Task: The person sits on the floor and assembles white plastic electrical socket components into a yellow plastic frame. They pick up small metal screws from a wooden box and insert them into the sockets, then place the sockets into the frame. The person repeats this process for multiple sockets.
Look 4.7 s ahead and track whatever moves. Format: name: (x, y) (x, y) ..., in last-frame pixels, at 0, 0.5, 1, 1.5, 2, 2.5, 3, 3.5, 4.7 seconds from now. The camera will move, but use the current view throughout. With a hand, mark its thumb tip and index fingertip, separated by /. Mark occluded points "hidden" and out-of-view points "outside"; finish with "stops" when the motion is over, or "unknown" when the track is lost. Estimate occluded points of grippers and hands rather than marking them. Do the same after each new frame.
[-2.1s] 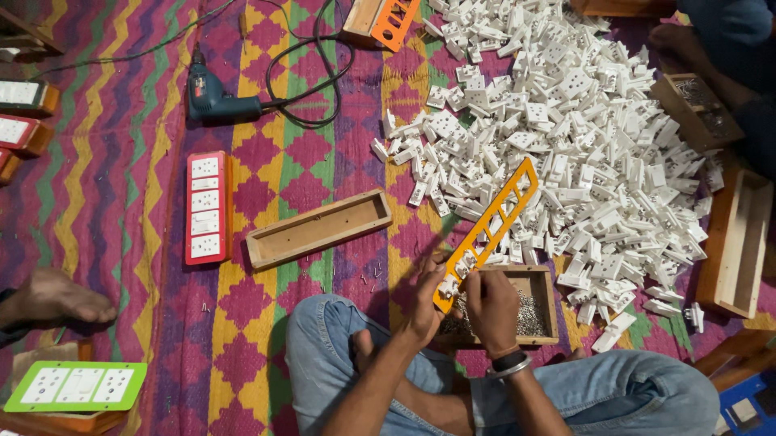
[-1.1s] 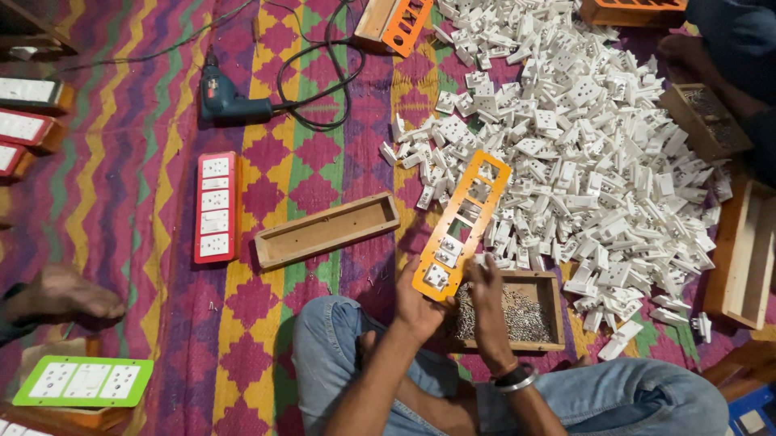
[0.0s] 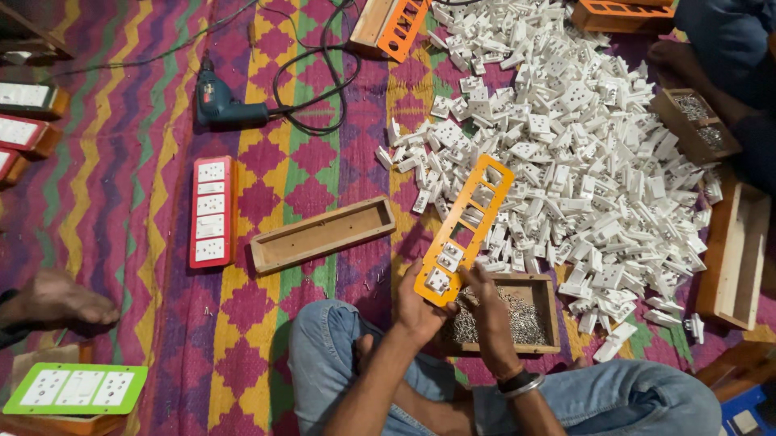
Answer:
yellow plastic socket frame: (464, 230) (471, 244) (474, 246) (497, 255) (500, 257) (500, 252) stops
left hand: (414, 262)/(446, 260) (427, 266)/(448, 263) (431, 269)/(443, 263) (453, 282)/(460, 275) (456, 284)/(461, 281) (455, 285)/(459, 280) (457, 287)/(462, 281) stops
right hand: (491, 287)/(475, 267) (496, 330)/(501, 322) (506, 320)/(507, 320) (479, 287)/(478, 280) stops

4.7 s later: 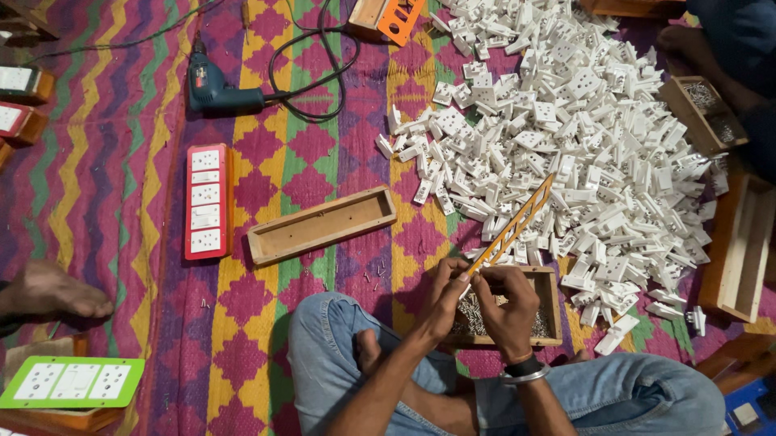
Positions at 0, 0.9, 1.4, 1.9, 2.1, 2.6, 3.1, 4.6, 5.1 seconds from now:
yellow plastic socket frame: (506, 235) (508, 238) (513, 244) (515, 245) (518, 245) (529, 249) (466, 227) (473, 225) (474, 229)
left hand: (464, 277)/(466, 270) (470, 281)/(471, 273) (466, 283)/(471, 275) (469, 285)/(474, 277) (471, 285)/(476, 275) (484, 306)/(482, 279) (436, 275)/(407, 233) (437, 273)/(410, 234) (438, 276)/(414, 233)
right hand: (478, 276)/(483, 271) (483, 273)/(485, 274) (491, 271)/(501, 261) (493, 274)/(510, 266) (494, 274)/(513, 264) (535, 267)/(528, 261) (522, 246)/(523, 249) (540, 114)/(569, 90) (544, 162)/(564, 141)

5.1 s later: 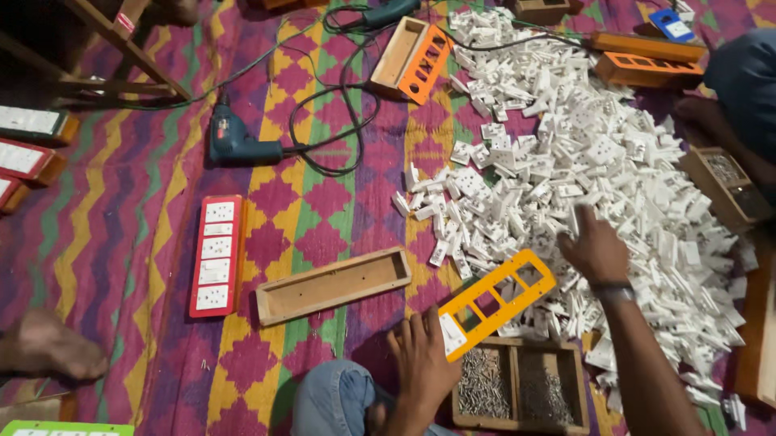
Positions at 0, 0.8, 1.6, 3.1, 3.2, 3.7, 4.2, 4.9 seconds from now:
yellow plastic socket frame: (492, 304) (524, 334) (523, 337) (520, 331) (520, 331) (518, 331) (521, 328) (523, 335)
white plastic socket: (580, 219) (526, 358) (522, 358) (487, 339) (487, 339) (489, 339) (493, 334) (495, 342)
left hand: (453, 351)/(429, 305) (459, 371)/(459, 318) (465, 371)/(460, 319) (465, 361)/(456, 317) (463, 360)/(456, 316) (465, 362)/(457, 315) (473, 364)/(462, 318) (473, 368)/(462, 321)
right hand: (561, 235)/(580, 215) (532, 377)/(528, 340) (526, 366)/(524, 344) (487, 393)/(482, 377) (486, 394)/(483, 383) outside outside outside

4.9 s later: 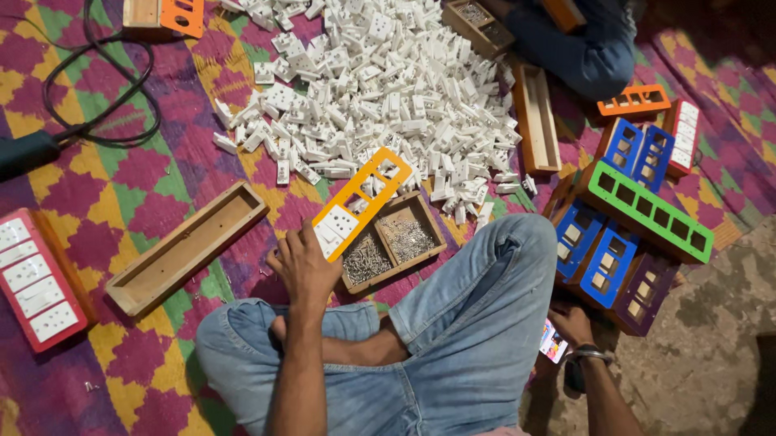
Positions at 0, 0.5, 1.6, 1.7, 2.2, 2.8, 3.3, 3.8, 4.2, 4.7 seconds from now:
yellow plastic socket frame: (358, 205) (365, 208) (366, 208) (366, 207) (365, 209) (361, 210) (359, 210) (346, 201) (340, 198) (344, 205)
white plastic socket: (339, 222) (345, 225) (346, 224) (346, 225) (346, 226) (342, 227) (337, 231) (323, 223) (320, 222) (324, 228)
left hand: (333, 252)/(304, 219) (336, 255)/(309, 221) (340, 256)/(311, 223) (340, 257)/(311, 223) (339, 261)/(310, 224) (337, 260)/(308, 226) (328, 260)/(301, 224) (312, 255)/(288, 216) stops
right hand: (541, 304)/(544, 301) (535, 325)/(541, 299) (562, 348)/(562, 350) (561, 348)/(560, 352) (556, 351)/(557, 354) (557, 348)/(557, 352) (598, 303)/(588, 305) (362, 228)/(353, 222) (361, 233)/(354, 229) (352, 239)/(349, 234)

